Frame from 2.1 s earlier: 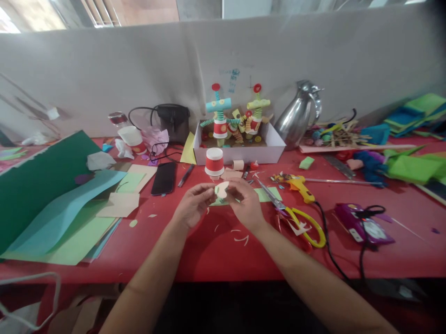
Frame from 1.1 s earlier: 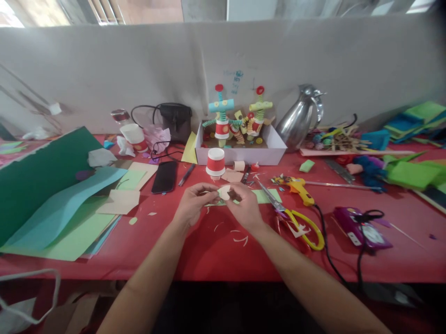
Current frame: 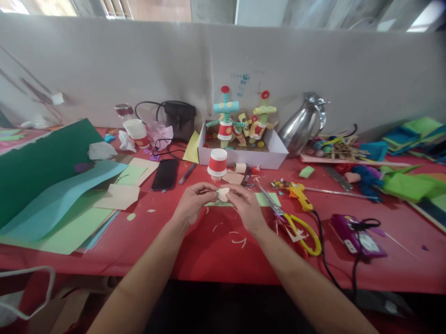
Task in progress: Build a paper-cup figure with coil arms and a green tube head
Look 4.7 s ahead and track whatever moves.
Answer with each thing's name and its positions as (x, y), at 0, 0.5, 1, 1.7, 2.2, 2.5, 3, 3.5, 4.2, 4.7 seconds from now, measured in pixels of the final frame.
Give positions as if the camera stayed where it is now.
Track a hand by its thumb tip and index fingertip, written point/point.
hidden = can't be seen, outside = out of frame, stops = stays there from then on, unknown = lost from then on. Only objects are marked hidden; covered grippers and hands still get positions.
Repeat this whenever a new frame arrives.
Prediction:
green coil arm with a paper hand: (222, 194) (222, 180) (225, 183) (224, 184) (226, 183) (226, 184) (226, 184) (226, 184) (219, 186) (224, 190)
left hand: (219, 194)/(216, 190) (219, 191)/(216, 187) (222, 194)/(220, 193) (219, 194)/(219, 195) (221, 198)/(223, 194) (221, 198)/(223, 196) (222, 197)/(223, 195) (223, 196)/(222, 194) (217, 189)/(218, 181) (222, 191)/(222, 193)
right hand: (227, 192)/(222, 187) (224, 193)/(224, 190) (228, 195)/(228, 193) (228, 197)/(227, 196) (230, 197)/(229, 197) (230, 197)/(230, 199) (231, 197)/(230, 198) (230, 196)/(230, 197) (239, 182)/(234, 186) (226, 190)/(225, 186)

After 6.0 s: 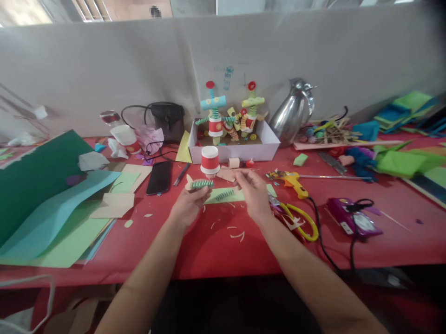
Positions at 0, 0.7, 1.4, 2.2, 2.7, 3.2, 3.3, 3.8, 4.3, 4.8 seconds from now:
green coil arm with a paper hand: (201, 185) (203, 191) (202, 187) (207, 188) (208, 191) (198, 180) (195, 178) (191, 178) (199, 168) (216, 177)
yellow hot glue gun: (293, 180) (293, 180) (293, 180) (293, 180) (293, 180) (293, 180) (292, 179) (298, 156) (256, 142) (257, 150)
left hand: (210, 189)/(206, 186) (211, 196)/(207, 192) (210, 193)/(205, 189) (213, 194)/(208, 178) (215, 196)/(211, 185) (202, 182)/(198, 177) (200, 181)/(197, 177) (195, 179)/(192, 176) (204, 169)/(205, 167) (216, 177)/(220, 173)
right hand: (235, 175)/(232, 174) (247, 178)/(242, 174) (247, 176)/(246, 172) (216, 192)/(217, 188) (216, 193)/(214, 189) (295, 180)/(294, 181) (297, 185)/(299, 184) (285, 165)/(290, 164) (244, 152)/(246, 153) (249, 157)/(253, 169)

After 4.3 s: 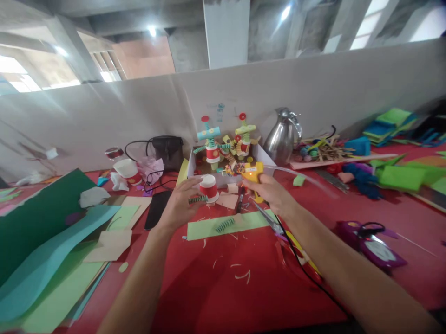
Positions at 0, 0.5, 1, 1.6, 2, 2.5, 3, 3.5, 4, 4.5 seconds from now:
green coil arm with a paper hand: (198, 199) (215, 210) (194, 216) (202, 205) (205, 203) (206, 203) (206, 203) (205, 203) (205, 202) (202, 195)
yellow hot glue gun: (252, 173) (253, 184) (240, 179) (242, 184) (246, 181) (246, 182) (246, 183) (247, 182) (289, 185) (290, 194)
left hand: (204, 200)/(205, 198) (215, 211)/(219, 206) (199, 215)/(200, 213) (207, 205)/(208, 203) (211, 202)/(210, 201) (212, 202)/(211, 200) (212, 202)/(211, 200) (212, 202)/(211, 200) (213, 203)/(212, 201) (206, 199)/(206, 194)
right hand: (241, 182)/(244, 182) (247, 188)/(253, 200) (241, 185)/(250, 201) (238, 185)/(243, 196) (239, 184)/(242, 195) (239, 184)/(242, 194) (238, 184)/(243, 194) (238, 185)/(242, 194) (283, 189)/(288, 195) (212, 206)/(213, 191)

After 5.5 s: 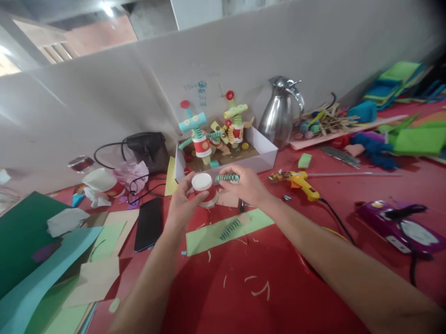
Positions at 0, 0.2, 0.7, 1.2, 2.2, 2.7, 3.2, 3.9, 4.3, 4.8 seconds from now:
green coil arm with a paper hand: (226, 178) (226, 177) (223, 178) (220, 180) (221, 182) (221, 182) (219, 181) stops
right hand: (221, 182)/(219, 176) (220, 181)/(218, 178) (217, 183)/(214, 179) (214, 184)/(210, 181) (214, 185)/(213, 181) (229, 172)/(227, 158) (223, 185)/(221, 175) (221, 174)/(222, 178) (212, 183)/(214, 182) (215, 186)/(212, 180)

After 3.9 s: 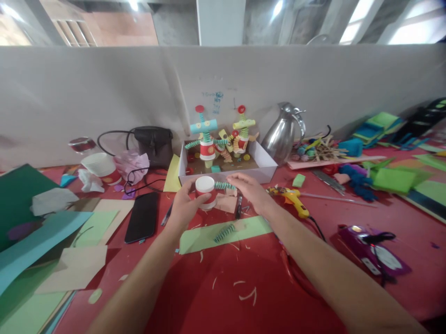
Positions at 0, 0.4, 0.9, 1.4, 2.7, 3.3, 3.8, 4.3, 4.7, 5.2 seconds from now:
right hand: (227, 178)/(227, 182) (217, 185)/(218, 184) (219, 188)/(217, 183) (232, 193)/(236, 170) (218, 190)/(212, 183) (219, 188)/(216, 191) (229, 176)/(226, 168) (252, 171)/(242, 176) (223, 191)/(222, 182) (217, 187)/(213, 185)

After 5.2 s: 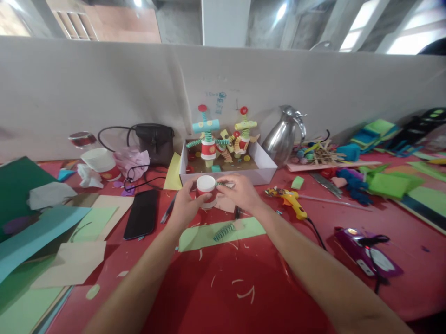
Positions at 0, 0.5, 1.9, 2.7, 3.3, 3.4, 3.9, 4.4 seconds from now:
right hand: (218, 186)/(214, 184) (247, 184)/(240, 175) (232, 192)/(232, 187) (232, 191)/(235, 182) (234, 188)/(233, 186) (234, 188)/(233, 185) (236, 197)/(243, 179) (257, 207)/(256, 196)

